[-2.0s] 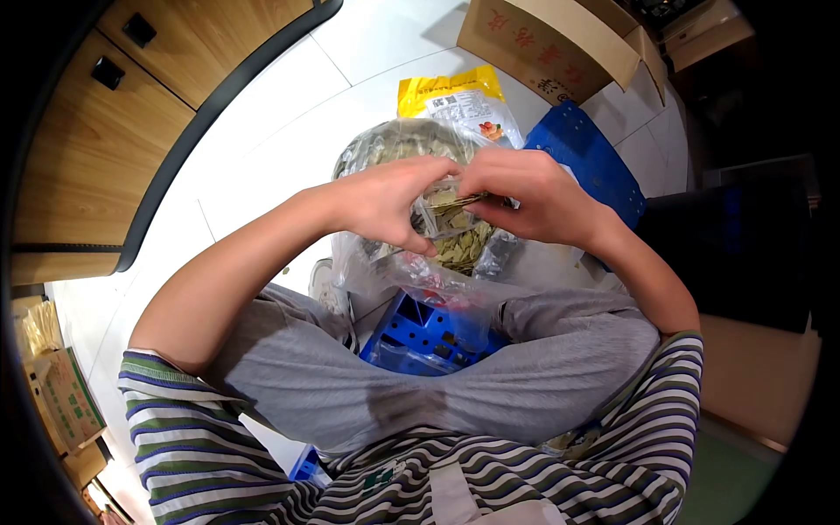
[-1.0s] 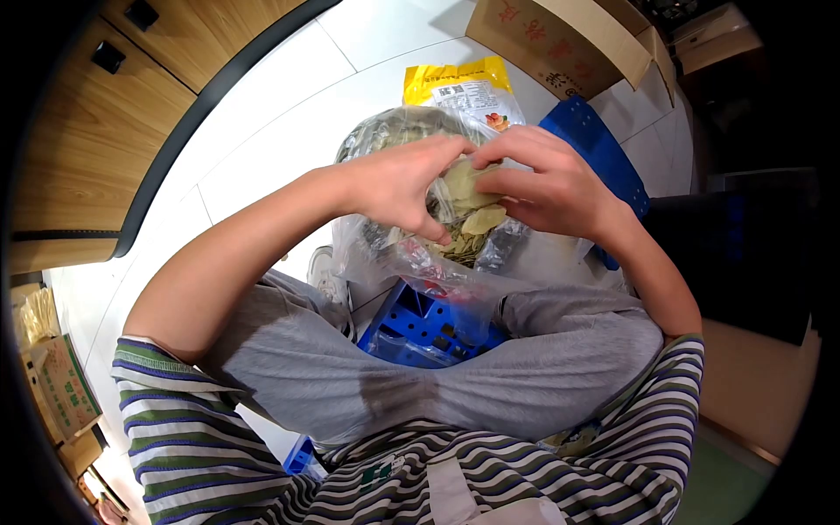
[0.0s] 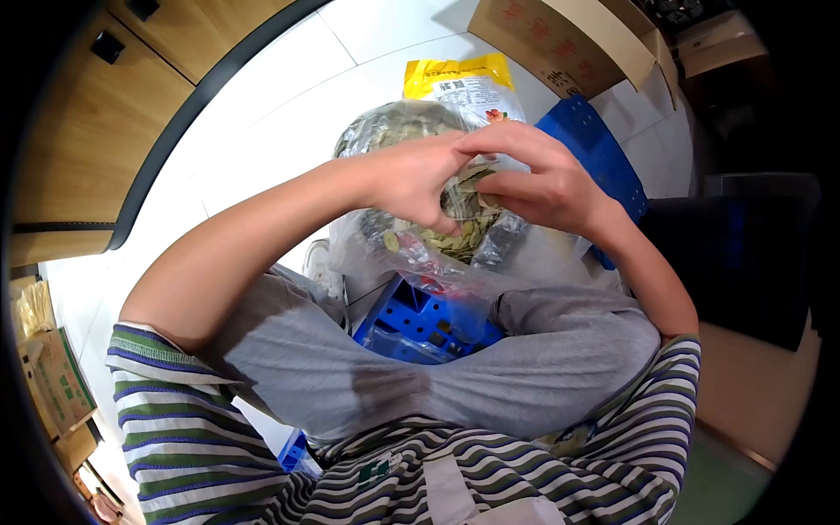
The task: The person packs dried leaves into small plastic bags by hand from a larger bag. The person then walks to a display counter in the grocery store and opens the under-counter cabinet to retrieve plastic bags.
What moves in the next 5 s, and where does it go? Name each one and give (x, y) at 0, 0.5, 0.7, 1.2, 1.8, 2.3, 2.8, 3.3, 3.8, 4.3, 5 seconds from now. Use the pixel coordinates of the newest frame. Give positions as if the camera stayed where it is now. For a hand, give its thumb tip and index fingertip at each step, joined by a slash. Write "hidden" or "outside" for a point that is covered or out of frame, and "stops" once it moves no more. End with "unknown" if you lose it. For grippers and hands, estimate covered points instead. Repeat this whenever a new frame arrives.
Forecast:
small clear zip bag of dried leaves: (462, 194) (462, 193) (462, 190) (477, 204) (466, 196) (460, 200) (467, 212) (476, 196) (480, 189) (474, 181) (390, 189)
left hand: (455, 229)/(488, 156) (451, 225)/(487, 149) (454, 229)/(479, 158) (463, 246)/(489, 175) (450, 236)/(488, 159) (444, 239)/(481, 165) (455, 254)/(472, 204) (458, 242)/(489, 169) (459, 240)/(493, 159) (464, 226)/(482, 173) (407, 232)/(427, 179)
right hand: (499, 192)/(491, 183) (497, 189)/(494, 183) (500, 183)/(495, 176) (488, 205)/(470, 199) (509, 184)/(498, 175) (500, 198)/(486, 189) (471, 211)/(467, 200) (492, 194)/(476, 184) (505, 185)/(489, 180) (466, 179)/(450, 171) (373, 208)/(319, 205)

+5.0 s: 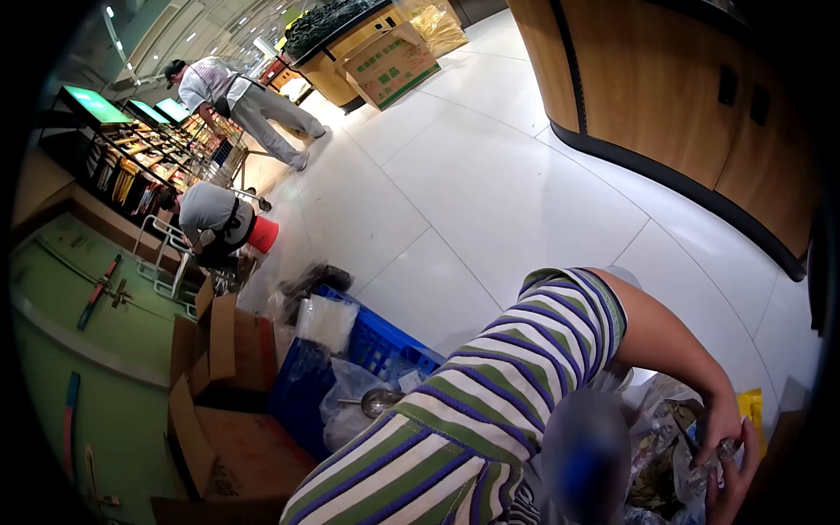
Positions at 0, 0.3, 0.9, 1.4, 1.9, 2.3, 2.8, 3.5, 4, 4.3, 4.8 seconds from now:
small clear zip bag of dried leaves: (719, 458) (713, 461) (700, 463) (719, 461) (712, 464) (722, 466) (703, 468) (698, 481) (712, 455) (710, 457) (706, 460)
right hand: (720, 460)/(729, 436) (717, 456)/(726, 437) (708, 460)/(721, 437) (715, 468)/(727, 445) (711, 465)/(727, 450) (713, 469)/(750, 438) (699, 476)/(736, 436) (706, 470)/(737, 432) (728, 462)/(739, 447) (716, 472)/(727, 453) (712, 465)/(720, 452)

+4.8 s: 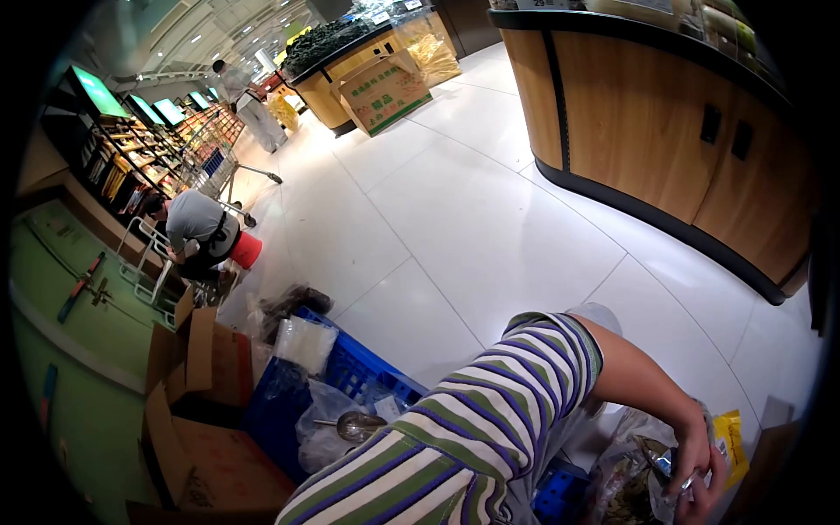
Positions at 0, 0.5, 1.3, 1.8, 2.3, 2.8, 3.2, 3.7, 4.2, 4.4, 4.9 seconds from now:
small clear zip bag of dried leaves: (680, 479) (679, 481) (678, 484) (688, 483) (680, 485) (683, 468) (706, 462) (710, 469) (708, 476) (701, 483) (701, 476)
right hand: (687, 483)/(695, 470) (679, 484)/(691, 458) (684, 481)/(700, 454) (691, 489)/(709, 461) (691, 482)/(703, 463) (708, 489)/(714, 482) (721, 485)/(725, 483) (718, 490)/(730, 476) (735, 483)/(735, 473) (717, 490)/(719, 481) (745, 481)/(727, 471)

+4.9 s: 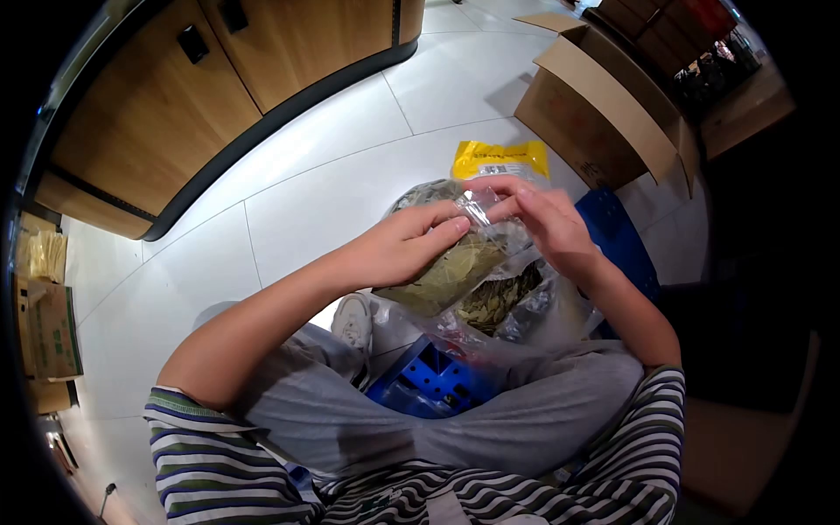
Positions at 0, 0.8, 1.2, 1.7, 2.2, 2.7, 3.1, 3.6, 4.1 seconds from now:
small clear zip bag of dried leaves: (449, 262) (438, 280) (441, 251) (441, 260) (440, 268) (444, 284) (445, 287) (432, 310) (433, 306)
left hand: (463, 224)/(473, 232) (466, 251)/(470, 259) (445, 199)/(461, 212) (462, 223)/(464, 224) (459, 222)/(462, 227) (464, 253)/(468, 253) (473, 242)/(464, 251) (469, 270)/(463, 275) (477, 264)/(469, 271)
right hand: (514, 192)/(475, 216) (503, 281)/(492, 271) (520, 230)/(505, 227) (499, 272)/(501, 261) (496, 260)/(487, 256) (500, 276)/(488, 271) (499, 261)/(496, 260) (505, 313)/(497, 304) (502, 312)/(496, 303)

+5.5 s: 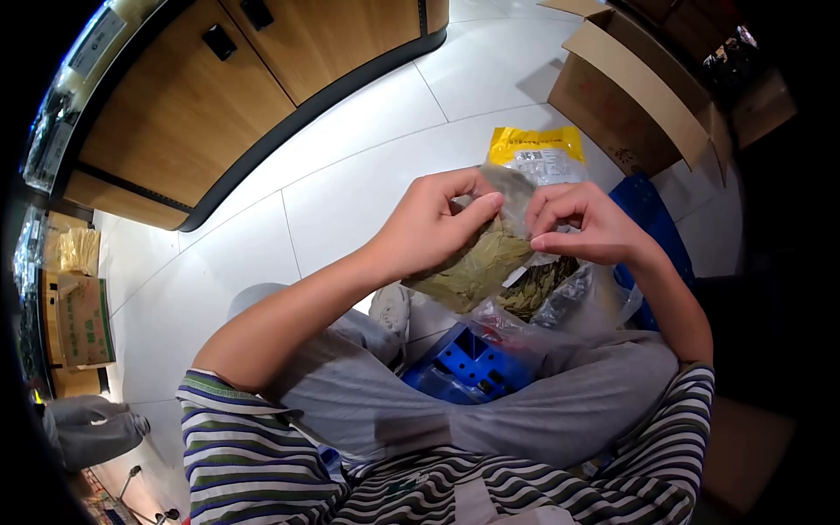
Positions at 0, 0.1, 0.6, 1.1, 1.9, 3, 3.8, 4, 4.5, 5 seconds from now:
small clear zip bag of dried leaves: (478, 252) (474, 254) (481, 269) (484, 270) (488, 275) (497, 254) (508, 243) (553, 242) (553, 288) (621, 173)
left hand: (494, 200)/(490, 211) (496, 199)/(489, 209) (497, 225)/(486, 221) (501, 233)/(496, 232) (498, 221)/(493, 231) (491, 210)/(494, 224) (518, 226)/(511, 220) (542, 244)/(534, 238) (520, 276)/(513, 273) (548, 220)/(542, 214)
right hand: (537, 249)/(541, 245) (535, 246)/(536, 238) (530, 226)/(539, 223) (521, 222)/(519, 190) (521, 227)/(524, 233) (553, 208)/(552, 210) (553, 213)/(570, 234) (589, 215)/(602, 242) (589, 288)/(585, 300) (660, 205)/(654, 191)

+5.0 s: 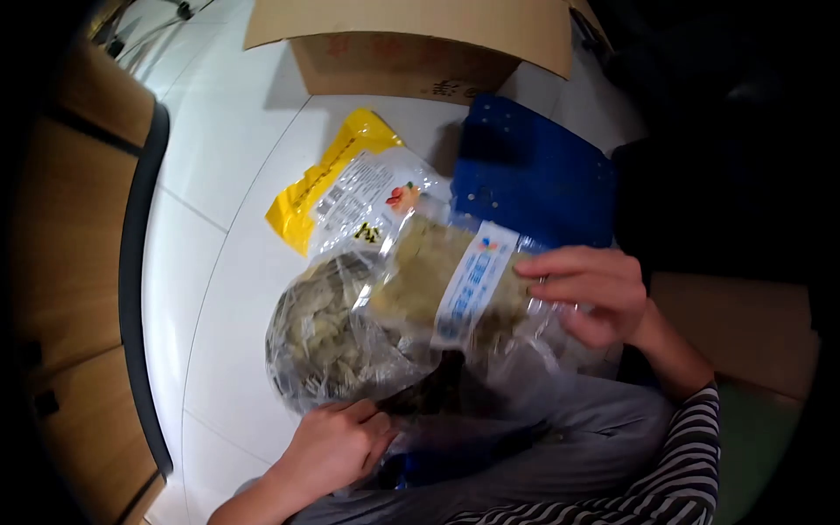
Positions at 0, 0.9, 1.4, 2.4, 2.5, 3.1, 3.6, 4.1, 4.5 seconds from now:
small clear zip bag of dried leaves: (455, 282) (636, 447) hidden hidden hidden hidden hidden hidden hidden
left hand: (389, 436)/(376, 434) (475, 319)/(470, 318) outside unknown
right hand: (559, 301)/(539, 288) (633, 461)/(636, 461) (664, 354)/(667, 337) unknown

